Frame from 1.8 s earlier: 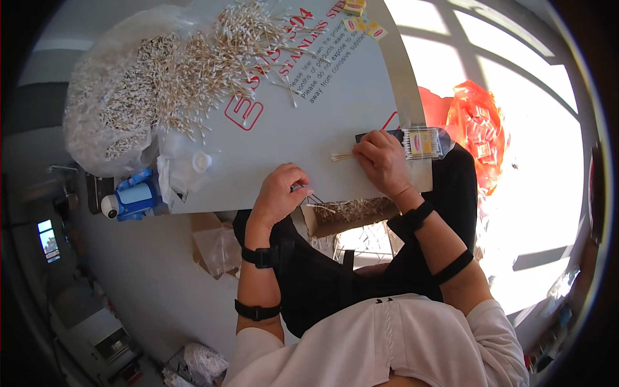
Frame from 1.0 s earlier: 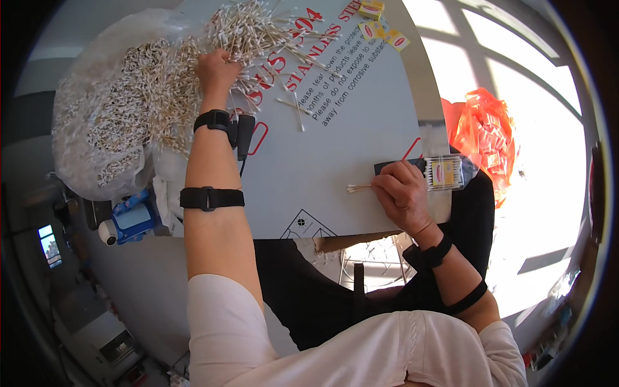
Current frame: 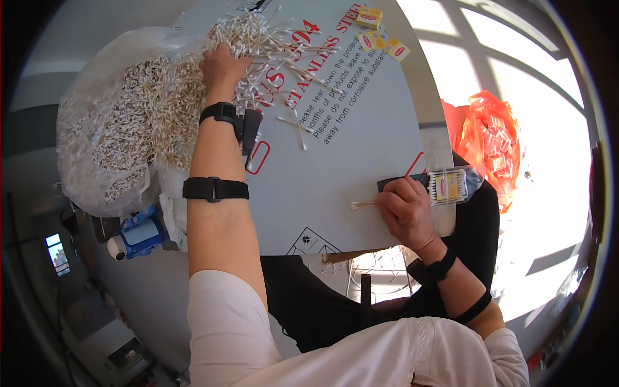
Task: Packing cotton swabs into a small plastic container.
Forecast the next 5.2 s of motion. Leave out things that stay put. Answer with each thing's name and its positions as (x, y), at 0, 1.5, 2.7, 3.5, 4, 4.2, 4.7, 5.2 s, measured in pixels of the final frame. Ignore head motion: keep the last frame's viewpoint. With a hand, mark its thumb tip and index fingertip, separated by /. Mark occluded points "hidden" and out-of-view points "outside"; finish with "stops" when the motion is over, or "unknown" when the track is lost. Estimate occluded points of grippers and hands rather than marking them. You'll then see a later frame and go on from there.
handful of loose cotton swabs: (246, 46) (277, 121) (277, 144) stops
left hand: (250, 64)/(227, 45) (267, 113)/(252, 96) (312, 162)/(313, 151) (317, 143)/(315, 142) (365, 181)/(364, 177) (365, 159)/(365, 154) (310, 202)/(309, 194) (333, 177)/(333, 169)

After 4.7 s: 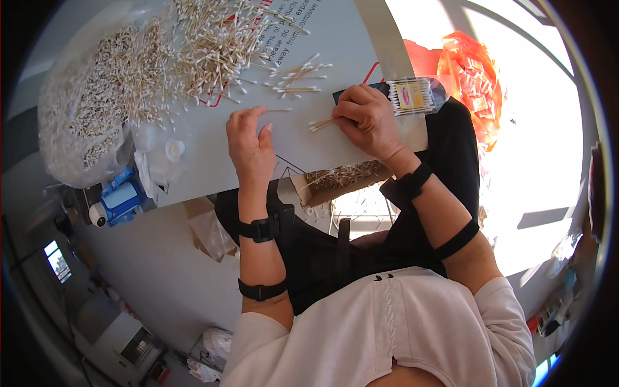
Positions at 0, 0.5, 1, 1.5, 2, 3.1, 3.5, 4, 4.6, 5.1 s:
row of cotton swabs: (323, 124) (322, 122) (322, 115) (322, 114) (322, 112) (321, 111) (322, 110) stops
left hand: (271, 127)/(268, 117) (292, 101)/(291, 92) (302, 87)/(296, 81) (297, 93)/(292, 89) (297, 87)/(291, 82) (303, 84)/(298, 78) (295, 69)/(290, 67) (312, 79)/(302, 79) (309, 85)/(303, 83) (299, 76)/(298, 70)

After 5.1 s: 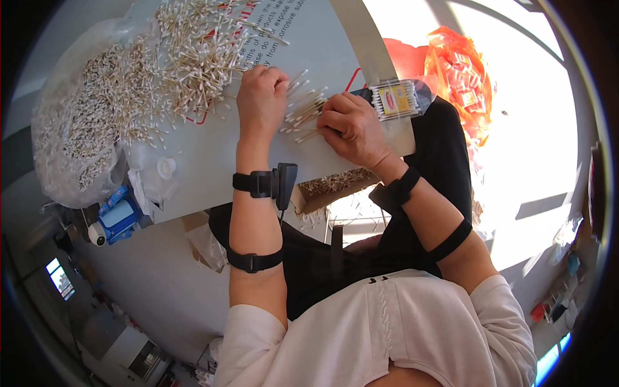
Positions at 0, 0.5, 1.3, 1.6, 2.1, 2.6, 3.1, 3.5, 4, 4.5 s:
row of cotton swabs: (305, 115) (308, 114) (322, 110) (314, 114) (319, 114) (334, 112) (330, 113) (330, 112) (332, 110) (326, 112)
left hand: (283, 86)/(281, 81) (290, 97)/(292, 87) (317, 135)/(304, 97) (296, 120)/(262, 93) (288, 104)/(268, 80) unknown
right hand: (325, 129)/(327, 126) (325, 129)/(327, 126) (341, 105)/(334, 95) (337, 96)/(330, 74) (342, 84)/(334, 67) (343, 87)/(335, 68) (337, 95)/(337, 92) (340, 94)/(340, 91) (344, 86)/(344, 86) (343, 93)/(340, 72)

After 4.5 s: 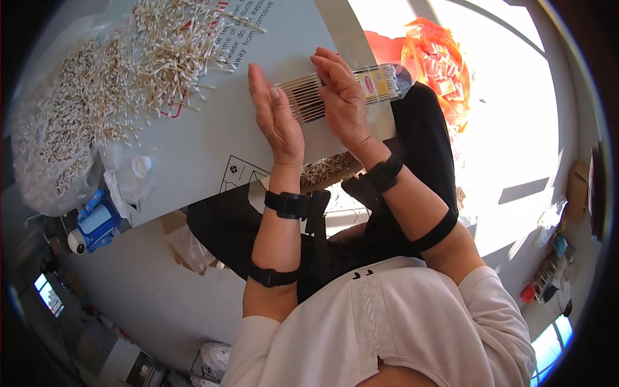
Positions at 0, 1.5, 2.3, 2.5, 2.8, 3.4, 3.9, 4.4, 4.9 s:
row of cotton swabs: (303, 99) (304, 99) (311, 97) (315, 95) (316, 96) (312, 94) (311, 92) stops
left hand: (271, 88)/(251, 66) (270, 88)/(259, 66) (314, 132)/(276, 95) (338, 135)/(301, 84) (336, 132)/(302, 84) (308, 111)/(307, 109) (304, 112)/(301, 109) (268, 132)/(262, 129) (208, 78)/(209, 73)
right hand: (320, 80)/(317, 58) (324, 75)/(320, 56) (354, 116)/(354, 112) (344, 115)/(344, 109) (341, 112)/(339, 106) (334, 114)/(333, 111) stops

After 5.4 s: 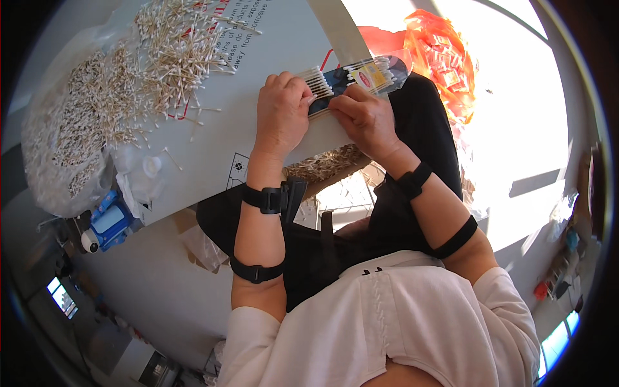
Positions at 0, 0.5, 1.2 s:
single cotton swab: hidden (286, 106) (275, 100)
left hand: (308, 98)/(305, 95) (275, 114)/(270, 103) (266, 110)/(265, 102)

